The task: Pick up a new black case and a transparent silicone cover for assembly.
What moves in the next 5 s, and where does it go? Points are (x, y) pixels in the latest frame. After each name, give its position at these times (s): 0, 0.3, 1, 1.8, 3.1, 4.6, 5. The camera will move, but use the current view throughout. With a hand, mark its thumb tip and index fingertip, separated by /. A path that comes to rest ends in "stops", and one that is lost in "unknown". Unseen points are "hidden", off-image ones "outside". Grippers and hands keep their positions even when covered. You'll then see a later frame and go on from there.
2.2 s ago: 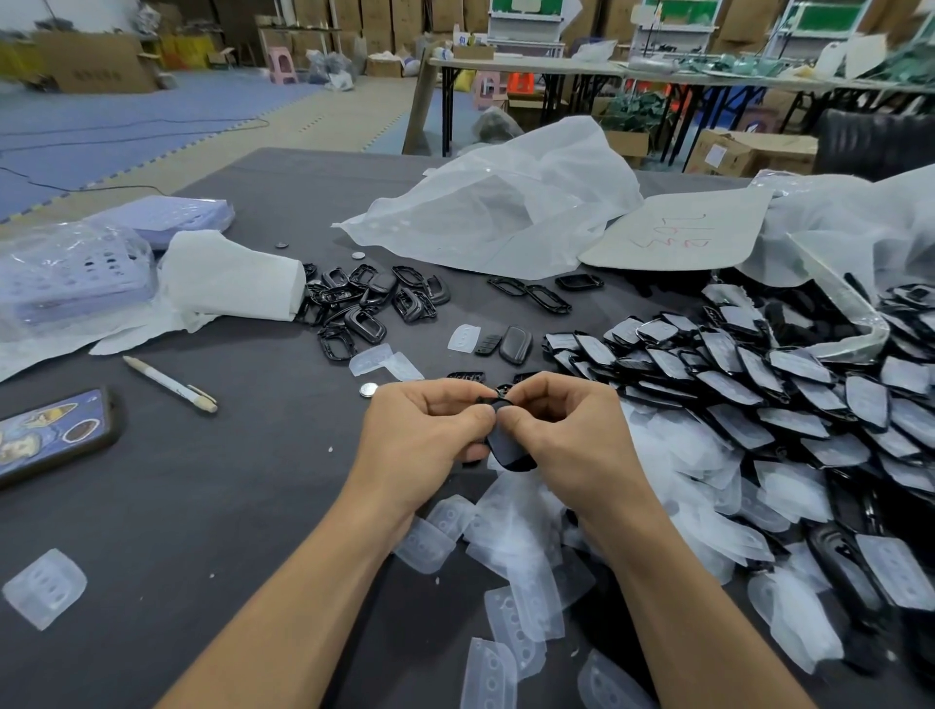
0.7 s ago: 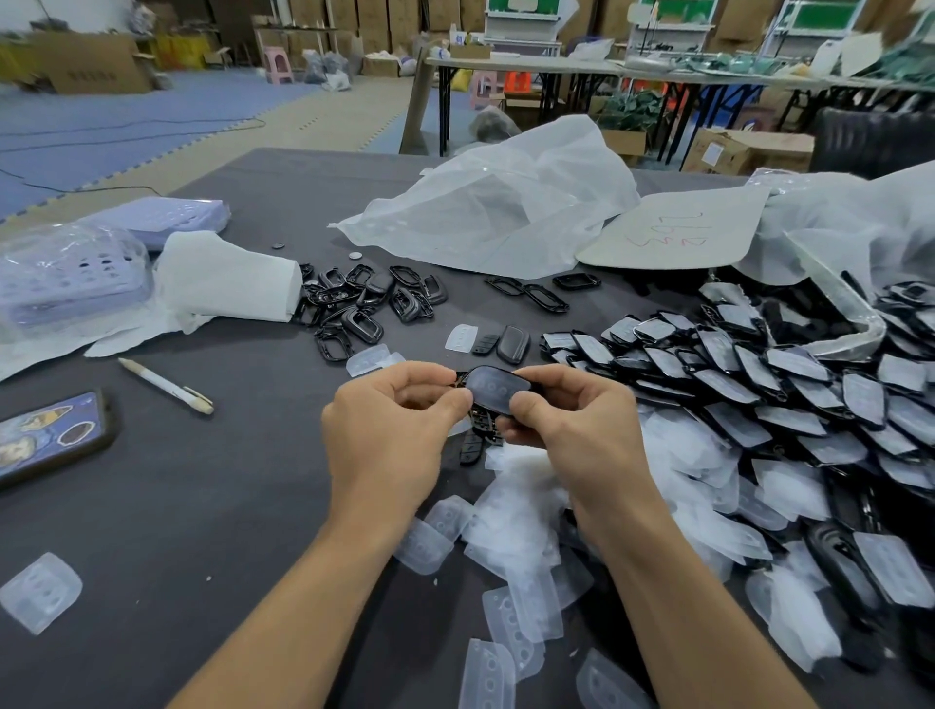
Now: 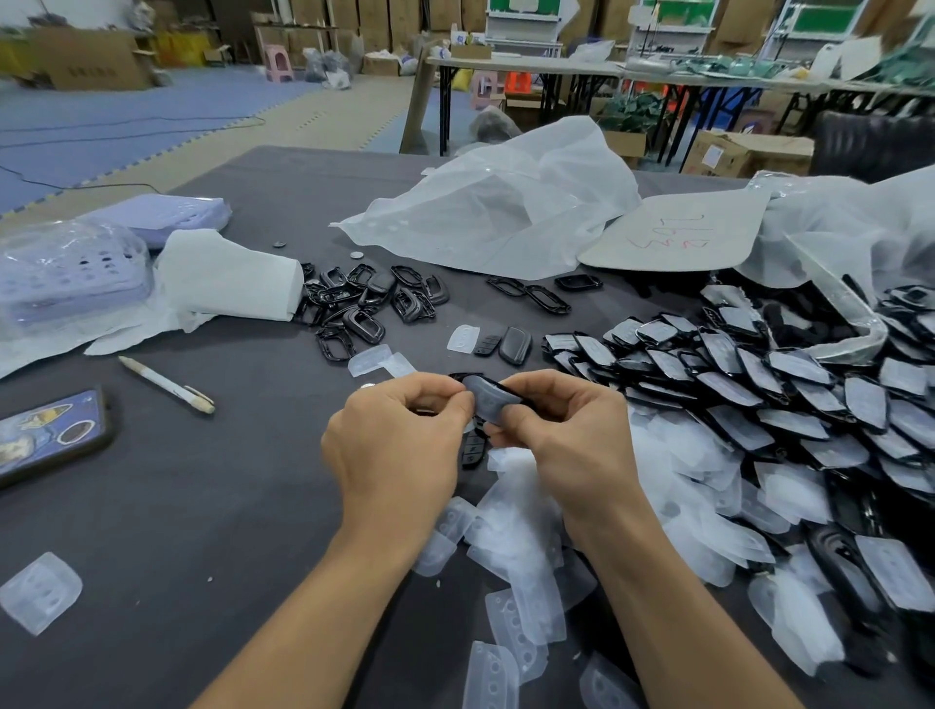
left hand: (472, 384)/(468, 391) (482, 388)/(486, 364) (470, 380)/(488, 373) (486, 390)/(498, 388) (444, 379)/(449, 365) (476, 414)/(471, 363) (472, 407)/(474, 365)
right hand: (500, 411)/(496, 396) (508, 408)/(505, 387) (505, 395)/(501, 384) (504, 393)/(490, 400) (496, 392)/(509, 348) (512, 391)/(511, 368) (509, 392)/(511, 370)

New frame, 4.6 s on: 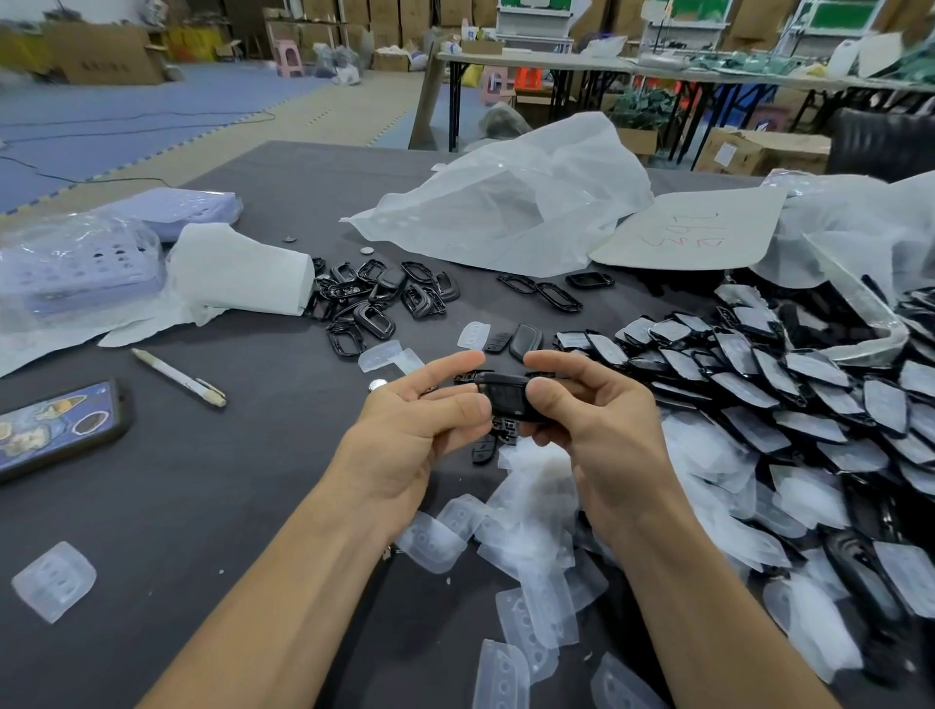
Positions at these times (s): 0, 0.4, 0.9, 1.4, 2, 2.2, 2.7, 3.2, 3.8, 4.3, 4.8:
left hand: (488, 410)/(483, 359) (484, 403)/(486, 361) (487, 396)/(491, 364) (482, 405)/(477, 361) (491, 398)/(491, 371) (498, 406)/(488, 367) (484, 385)/(503, 378) (481, 393)/(492, 393) (488, 401)/(508, 400) (490, 408)/(506, 396) (486, 419)/(498, 405)
right hand: (524, 388)/(524, 365) (521, 389)/(523, 367) (519, 390)/(517, 379) (514, 396)/(512, 384) (509, 371)/(495, 390) (511, 394)/(505, 400) (510, 397)/(511, 399) (499, 406)/(506, 404) (508, 404)/(510, 407) (511, 404)/(509, 406) (510, 413)/(499, 411)

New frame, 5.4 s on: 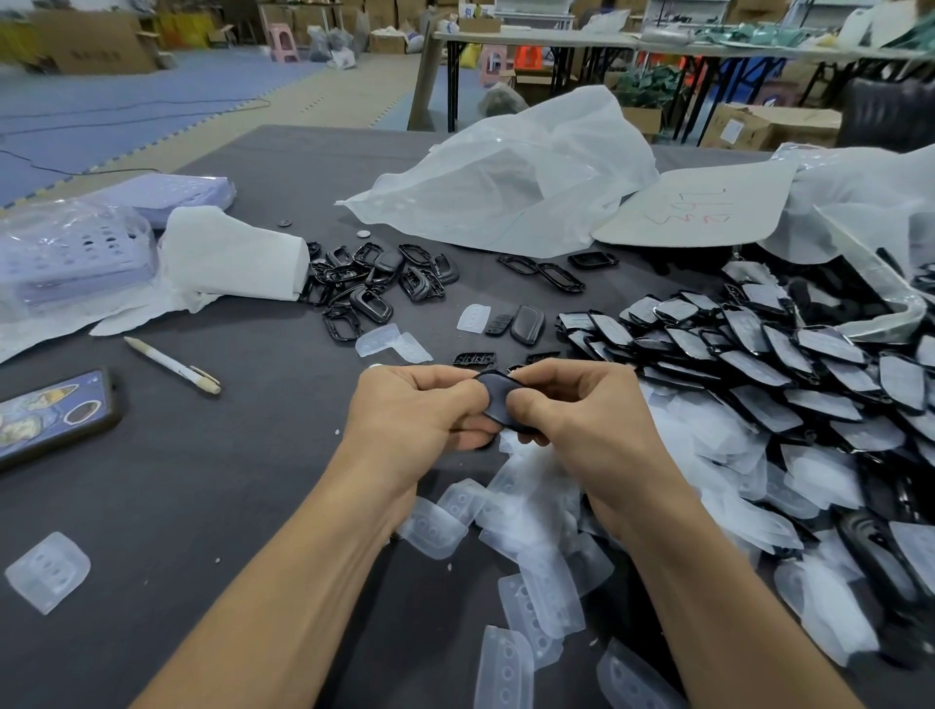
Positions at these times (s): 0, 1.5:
right hand: (509, 403)/(500, 397) (526, 403)/(510, 365)

